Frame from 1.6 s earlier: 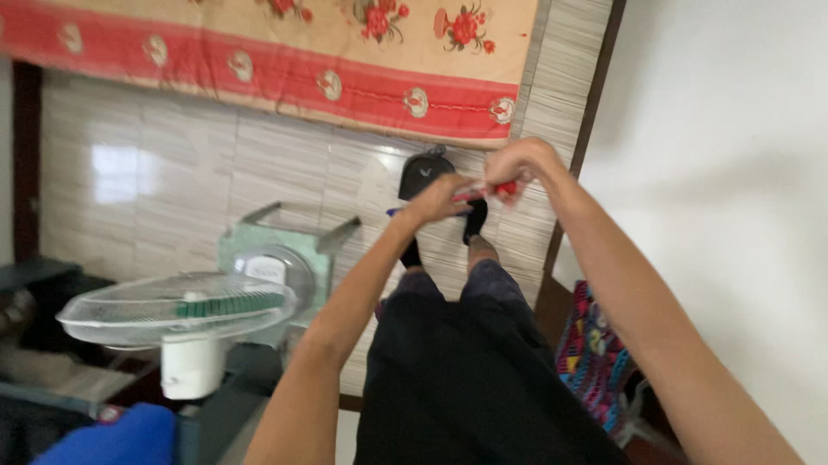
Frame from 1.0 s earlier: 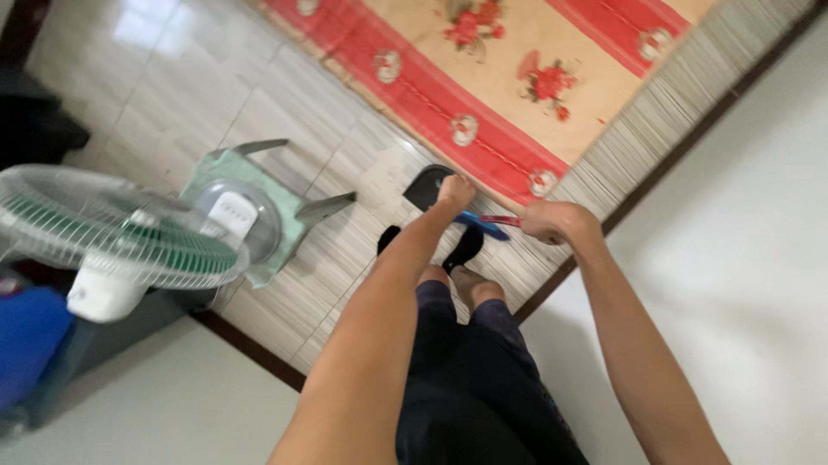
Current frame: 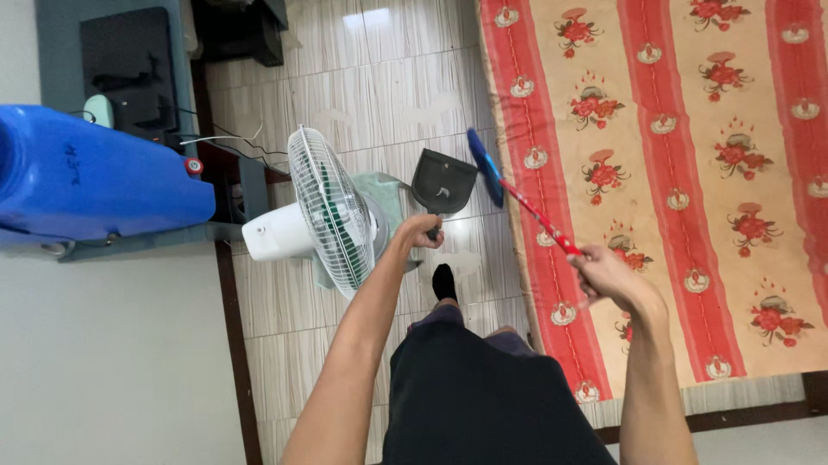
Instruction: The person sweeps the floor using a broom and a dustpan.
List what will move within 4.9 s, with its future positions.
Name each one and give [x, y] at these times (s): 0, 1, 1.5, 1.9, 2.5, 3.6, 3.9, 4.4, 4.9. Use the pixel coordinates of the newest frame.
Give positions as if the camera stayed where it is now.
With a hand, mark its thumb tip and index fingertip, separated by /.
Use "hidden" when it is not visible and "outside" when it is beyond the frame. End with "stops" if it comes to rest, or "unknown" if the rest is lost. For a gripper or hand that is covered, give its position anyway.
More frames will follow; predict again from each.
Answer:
blue broom with red handle: [520, 199] [532, 278] [555, 459] outside outside outside outside [803, 435] outside
black long-handled dustpan: [441, 190] [466, 265] [468, 353] [541, 435] [711, 428] [733, 381] [736, 382] [708, 377] [715, 390]
left hand: [444, 227]/[443, 226] [446, 310]/[446, 311] [446, 375]/[447, 379] [514, 448]/[513, 448] [659, 439]/[659, 440] [708, 383]/[708, 384] [700, 393]/[700, 395] [676, 386]/[676, 387] [672, 405]/[675, 409]
right hand: [570, 258]/[569, 269] [547, 338]/[554, 349] outside outside outside outside outside outside outside

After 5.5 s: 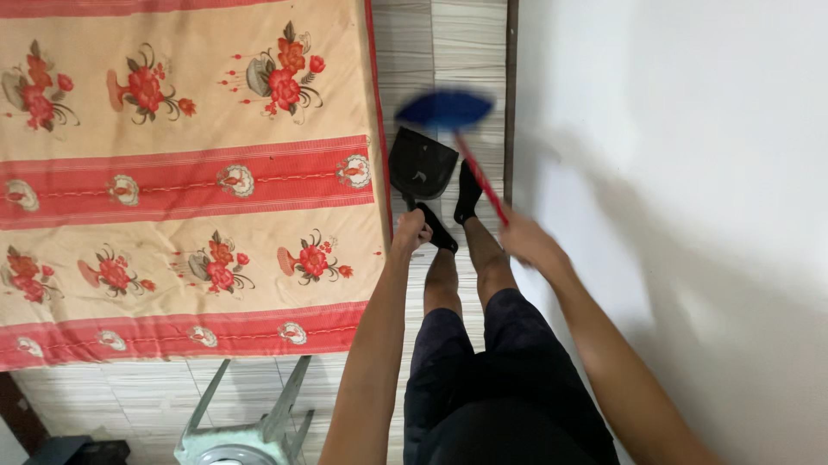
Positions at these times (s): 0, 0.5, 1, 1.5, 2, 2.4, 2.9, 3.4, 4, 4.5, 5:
blue broom with red handle: [470, 158] [436, 6] [442, 81] [508, 108] [482, 249] [512, 215] [484, 372] [481, 332] [484, 452] outside outside
black long-handled dustpan: [420, 172] [414, 178] [413, 177] [417, 177] [428, 207] [437, 260] [434, 304] [428, 338] [423, 375] [387, 399] [387, 416]
left hand: [420, 219]/[420, 221] [415, 231]/[417, 235] [407, 233]/[409, 235] [412, 237]/[410, 241] [430, 241]/[433, 243] [432, 309]/[435, 316] [437, 331]/[435, 333] [420, 373]/[419, 375] [401, 407]/[402, 415] [374, 419]/[373, 421] [351, 436]/[349, 438]
right hand: [504, 222]/[500, 207] [453, 69]/[453, 29] [470, 175]/[471, 135] [533, 208]/[537, 176] [514, 304]/[510, 281] [515, 286]/[520, 256] [508, 431]/[508, 402] [480, 391]/[486, 365] outside outside outside

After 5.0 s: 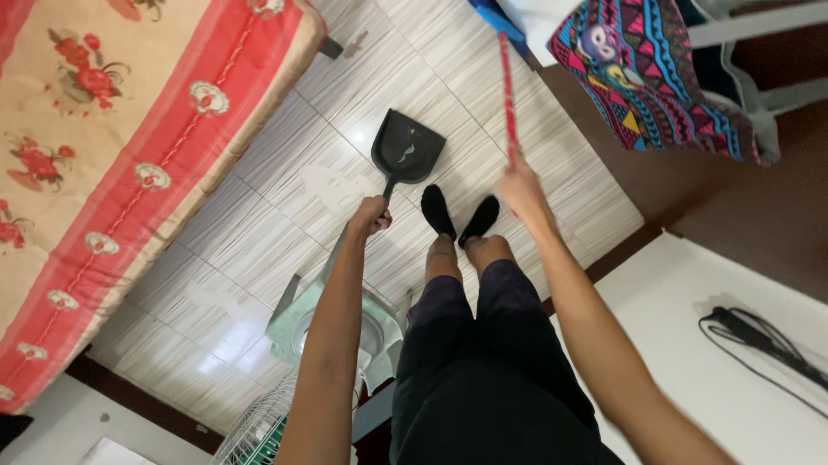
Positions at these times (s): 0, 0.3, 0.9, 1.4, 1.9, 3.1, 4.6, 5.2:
blue broom with red handle: [507, 84] [455, 166] [605, 162] [497, 208] [646, 252] [613, 245] [492, 222] [514, 313]
black long-handled dustpan: [405, 152] [415, 162] [445, 143] [440, 126] [488, 110] [519, 113] [510, 145] [500, 152]
left hand: [384, 204]/[383, 206] [394, 207]/[392, 209] [407, 180]/[406, 186] [402, 166]/[400, 171] [432, 120]/[432, 124] [462, 84]/[457, 87] [471, 104]/[465, 103] [464, 109]/[449, 101]
right hand: [507, 174]/[514, 144] [481, 235]/[479, 222] [582, 234]/[589, 213] [498, 287]/[498, 277] [617, 271]/[617, 269] [581, 257]/[591, 256] [430, 258]/[435, 253] [482, 296]/[483, 299]

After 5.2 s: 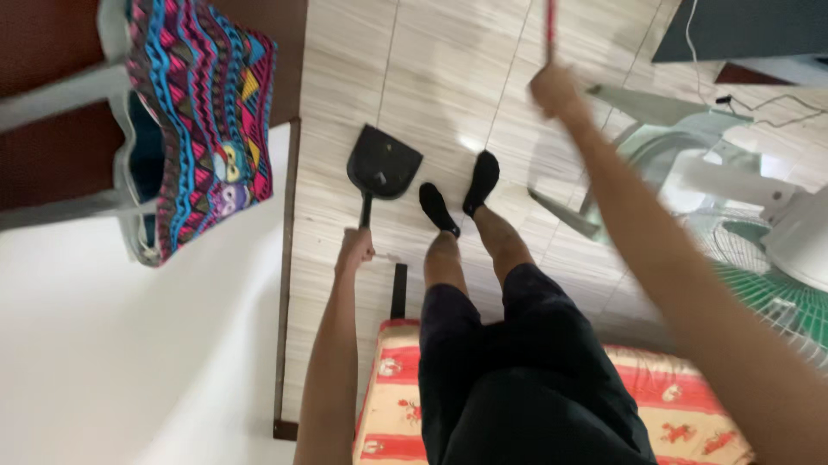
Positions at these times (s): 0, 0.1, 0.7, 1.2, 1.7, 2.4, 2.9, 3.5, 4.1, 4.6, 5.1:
blue broom with red handle: [550, 23] [509, 65] [485, 184] [515, 56] [466, 218] [548, 91] [398, 270] [445, 314] [401, 333] [419, 302] [388, 356]
black long-handled dustpan: [380, 171] [382, 176] [379, 178] [386, 170] [391, 164] [362, 176] [359, 184] [362, 180] [367, 198] [368, 217] [360, 228]
left hand: [368, 237]/[371, 245] [368, 236]/[368, 242] [358, 243]/[358, 252] [365, 234]/[365, 241] [367, 223]/[369, 227] [329, 225]/[326, 234] [322, 212]/[318, 220] [318, 183]/[310, 187] [316, 202]/[305, 201] [317, 215]/[309, 207] [294, 222]/[289, 228]
right hand: [540, 90]/[546, 79] [511, 140]/[516, 123] [547, 291]/[538, 265] [521, 111]/[531, 81] [509, 301]/[506, 268] [522, 161]/[537, 153] [389, 358]/[403, 335] [396, 334]/[395, 331] [347, 427]/[360, 401] [366, 328]/[371, 322] [351, 428]/[353, 404]

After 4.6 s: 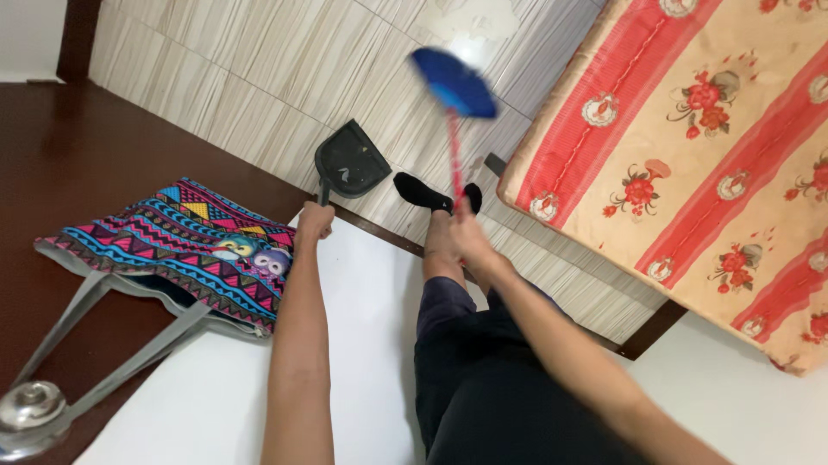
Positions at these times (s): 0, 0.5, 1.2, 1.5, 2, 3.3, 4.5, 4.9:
blue broom with red handle: [454, 145] [431, 194] [492, 166] [475, 246] [615, 207] [548, 268] [613, 298] [580, 343]
black long-handled dustpan: [348, 167] [357, 178] [416, 230] [425, 225] [447, 151] [483, 216] [522, 239] [530, 249]
left hand: [324, 212]/[319, 216] [326, 234]/[331, 240] [398, 271]/[401, 282] [408, 272]/[413, 280] [390, 199]/[388, 210] [435, 211]/[428, 215] [480, 233]/[477, 238] [499, 241]/[495, 245]
right hand: [454, 212]/[458, 206] [495, 269]/[481, 256] [494, 231]/[500, 208] [525, 292]/[515, 276] [676, 346]/[654, 301] [513, 301]/[518, 293] [568, 312]/[575, 308] [548, 379]/[541, 365]

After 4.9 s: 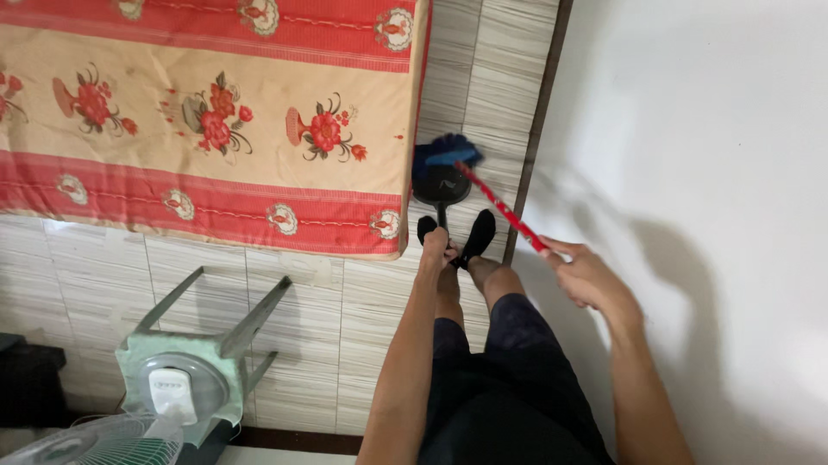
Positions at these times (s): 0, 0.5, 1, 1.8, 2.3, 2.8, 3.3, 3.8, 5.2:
blue broom with red handle: [492, 196] outside [500, 51] outside [522, 183] [504, 200] [442, 336] [422, 412] outside
black long-handled dustpan: [441, 186] [433, 122] [445, 93] [450, 99] [446, 156] [442, 254] [392, 315] [348, 343] [243, 450]
left hand: [442, 231]/[447, 235] [432, 183]/[436, 186] [438, 150]/[443, 155] [447, 161]/[448, 164] [450, 201]/[450, 209] [421, 314]/[424, 319] [383, 354]/[383, 361] [339, 384]/[340, 388] outside
right hand: [541, 250]/[537, 236] [487, 0]/outside [560, 104]/[557, 103] [519, 8]/outside [576, 273]/[568, 259] [512, 265]/[516, 238] [450, 398]/[458, 377] outside outside

